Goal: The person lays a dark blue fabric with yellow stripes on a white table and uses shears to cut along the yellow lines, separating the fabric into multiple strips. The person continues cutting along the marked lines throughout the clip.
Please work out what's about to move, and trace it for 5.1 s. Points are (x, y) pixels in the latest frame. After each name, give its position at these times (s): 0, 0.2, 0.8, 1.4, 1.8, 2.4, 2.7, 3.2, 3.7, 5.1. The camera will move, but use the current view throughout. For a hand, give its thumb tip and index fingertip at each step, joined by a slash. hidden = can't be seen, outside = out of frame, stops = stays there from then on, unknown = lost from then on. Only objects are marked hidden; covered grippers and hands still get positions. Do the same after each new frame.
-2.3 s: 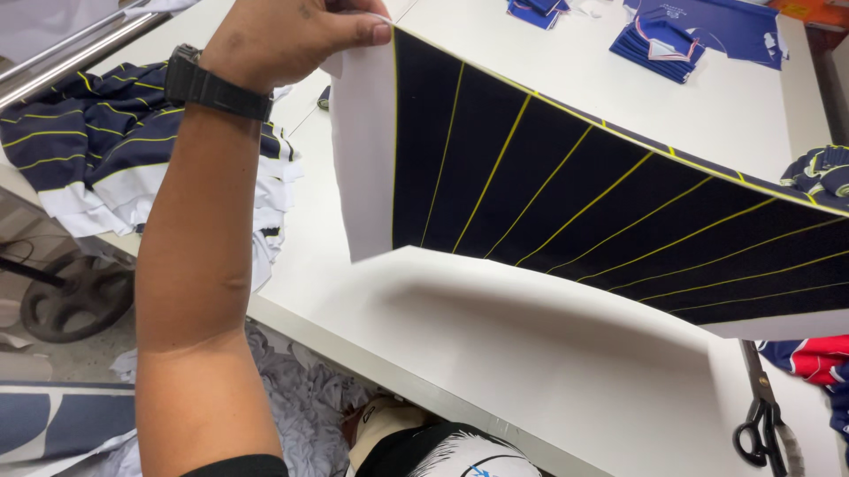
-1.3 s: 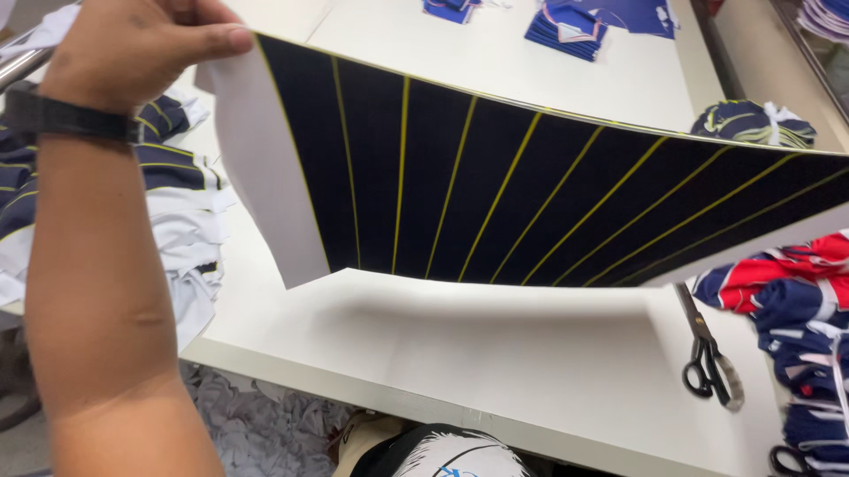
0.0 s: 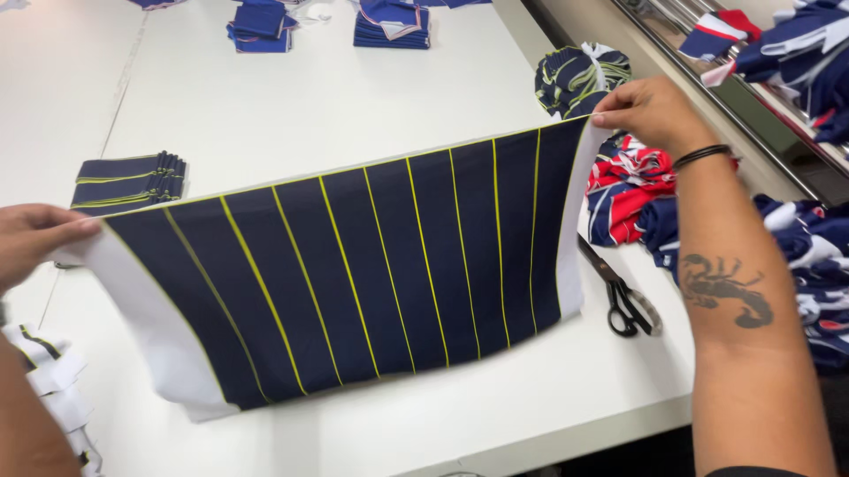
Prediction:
navy fabric panel with yellow stripes: (378, 272) (356, 189) (376, 231) (378, 257) (387, 259) stops
large black-handled shears: (616, 286) (616, 286) (616, 286) (616, 286) (589, 263) (613, 320) (556, 348) outside outside (314, 469)
white fabric edge strip: (157, 325) (149, 271) (225, 272) (232, 302) (240, 313) stops
left hand: (84, 214)/(78, 217) (42, 212)/(44, 220) (250, 357)/(245, 353) (259, 408)/(254, 398) (268, 406)/(251, 388) (269, 404)/(254, 384) (286, 405)/(268, 380) (281, 410)/(274, 386) (284, 412)/(281, 391) (291, 415)/(285, 396)
right hand: (599, 120)/(600, 113) (605, 92)/(605, 88) (539, 245)/(540, 237) (557, 269)/(553, 261) (617, 307)/(622, 294) (619, 347)/(630, 355) (563, 401)/(565, 399) outside outside outside

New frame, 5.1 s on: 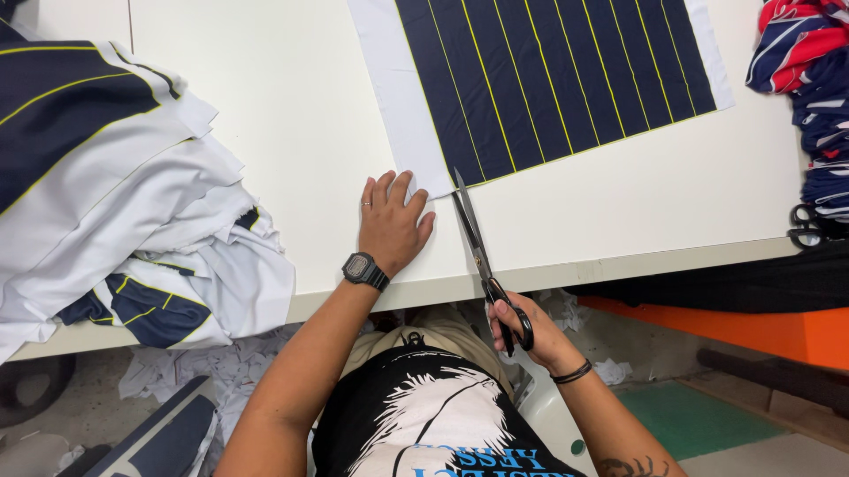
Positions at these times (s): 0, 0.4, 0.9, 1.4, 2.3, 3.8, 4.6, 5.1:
large black-handled shears: (486, 272) (483, 264) (484, 262) (480, 265) (475, 238) (467, 215) (461, 186) (460, 186)
left hand: (429, 216)/(423, 196) (429, 216)/(422, 197) (430, 216)/(424, 198) (430, 216)/(423, 200) (431, 218)/(424, 199) (432, 216)/(423, 200) (427, 160)/(414, 140) (428, 159)/(415, 138)
right hand: (498, 300)/(491, 318) (495, 290)/(492, 310) (491, 289)/(497, 312) (482, 291)/(488, 312) (481, 259)/(486, 285) (462, 235)/(475, 258) (465, 204)/(472, 233) (459, 208)/(471, 233)

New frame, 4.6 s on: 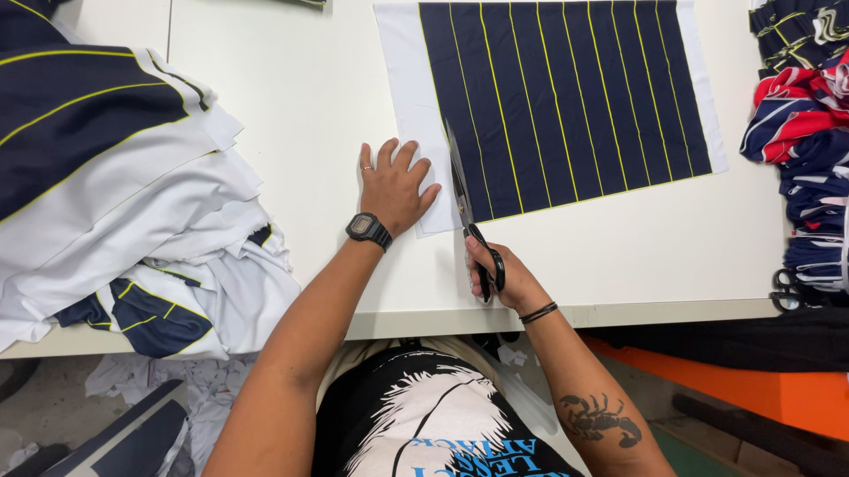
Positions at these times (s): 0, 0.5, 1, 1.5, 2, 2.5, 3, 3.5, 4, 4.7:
large black-handled shears: (467, 219) (466, 218) (464, 192) (465, 192) (461, 190) (456, 168) (454, 154) (451, 138) (447, 137) (448, 111)
left hand: (435, 188)/(425, 168) (436, 187)/(426, 166) (438, 188)/(426, 168) (440, 188)/(428, 167) (427, 143)/(416, 118) (425, 143)/(413, 121) (426, 143)/(413, 119) (425, 142)/(412, 119) (423, 101)/(408, 77) (418, 98)/(406, 74)
right hand: (470, 237)/(473, 266) (463, 240)/(472, 265) (469, 207)/(469, 239) (462, 210)/(469, 237) (466, 204)/(466, 236) (458, 182)/(463, 213) (456, 168)/(460, 203) (452, 147)/(456, 183) (450, 147)/(456, 183) (445, 118)/(453, 155)

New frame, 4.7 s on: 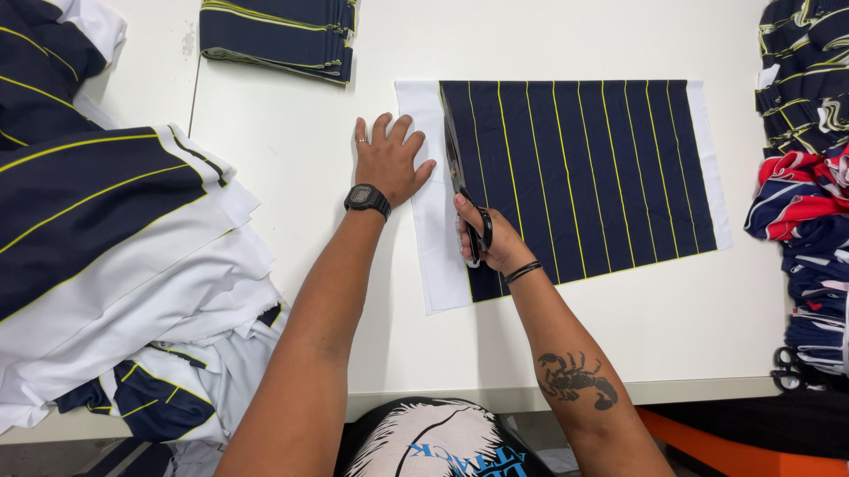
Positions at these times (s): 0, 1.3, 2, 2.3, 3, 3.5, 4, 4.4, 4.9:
large black-handled shears: (460, 186) (494, 266) (535, 380) (539, 362) (522, 419) (499, 389) (500, 379) (497, 376) (495, 370)
white fabric edge strip: (435, 193) (435, 193) (385, 313) (377, 397) hidden hidden hidden hidden hidden
left hand: (430, 165)/(419, 141) (429, 230)/(416, 186) (382, 274)/(363, 251) (361, 395)/(356, 375) (446, 301)/(445, 293) (452, 305)/(446, 289) stops
right hand: (457, 194)/(464, 227) (509, 301)/(493, 315) (525, 425)/(514, 423) (535, 405)/(520, 403) (536, 459)/(526, 466) (508, 422)/(500, 438) (506, 406)/(501, 424) (501, 405)/(502, 427) (503, 400)/(499, 421)

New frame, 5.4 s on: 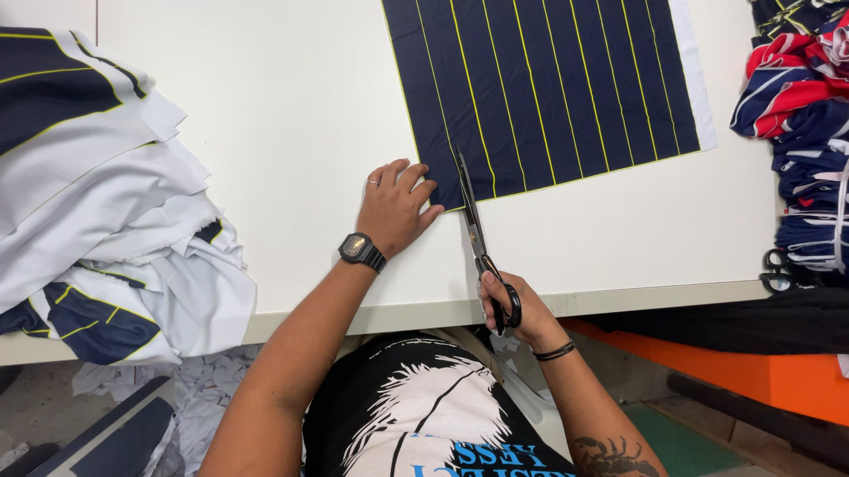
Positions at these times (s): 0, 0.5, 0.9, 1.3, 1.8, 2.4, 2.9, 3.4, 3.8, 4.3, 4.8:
large black-handled shears: (479, 249) (480, 251) (478, 232) (476, 221) (476, 226) (473, 201) (472, 197) (470, 189) (466, 175) (463, 174) (466, 158)
left hand: (438, 209)/(430, 187) (438, 210)/(431, 187) (440, 210)/(431, 186) (440, 209)/(432, 186) (444, 207)/(433, 184) (441, 173)/(428, 144) (442, 174)/(427, 144) (442, 174)/(427, 144) (442, 175)/(426, 146) (441, 175)/(426, 144) (436, 126)/(421, 93)
right hand: (486, 271)/(485, 297) (479, 274)/(488, 300) (486, 250)/(484, 278) (482, 242)/(482, 270) (478, 246)/(480, 271) (481, 221)/(481, 251) (475, 218)/(481, 247) (479, 204)/(477, 237) (473, 187)/(473, 220) (466, 189)/(472, 221) (471, 168)/(472, 203)

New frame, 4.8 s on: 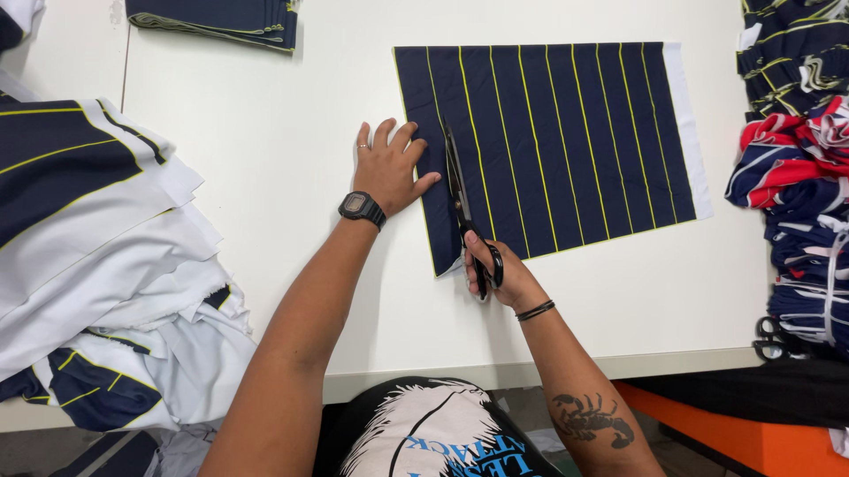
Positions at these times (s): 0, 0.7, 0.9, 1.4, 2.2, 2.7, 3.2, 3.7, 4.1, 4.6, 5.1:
large black-handled shears: (464, 219) (463, 214) (464, 211) (458, 191) (454, 187) (453, 174) (452, 165) (451, 160) (447, 139) (445, 140) (445, 127)
left hand: (435, 181)/(421, 148) (437, 181)/(422, 149) (436, 181)/(421, 148) (435, 181)/(420, 148) (435, 170)/(420, 142) (424, 134)/(411, 105) stops
right hand: (469, 231)/(469, 262) (461, 229)/(471, 256) (470, 219)/(471, 252) (465, 201)/(465, 234) (458, 200)/(461, 232) (458, 182)/(458, 218) (455, 176)/(457, 210) (455, 169)/(457, 205) (453, 146)/(453, 185) (442, 153)/(455, 183) (450, 132)/(452, 173)

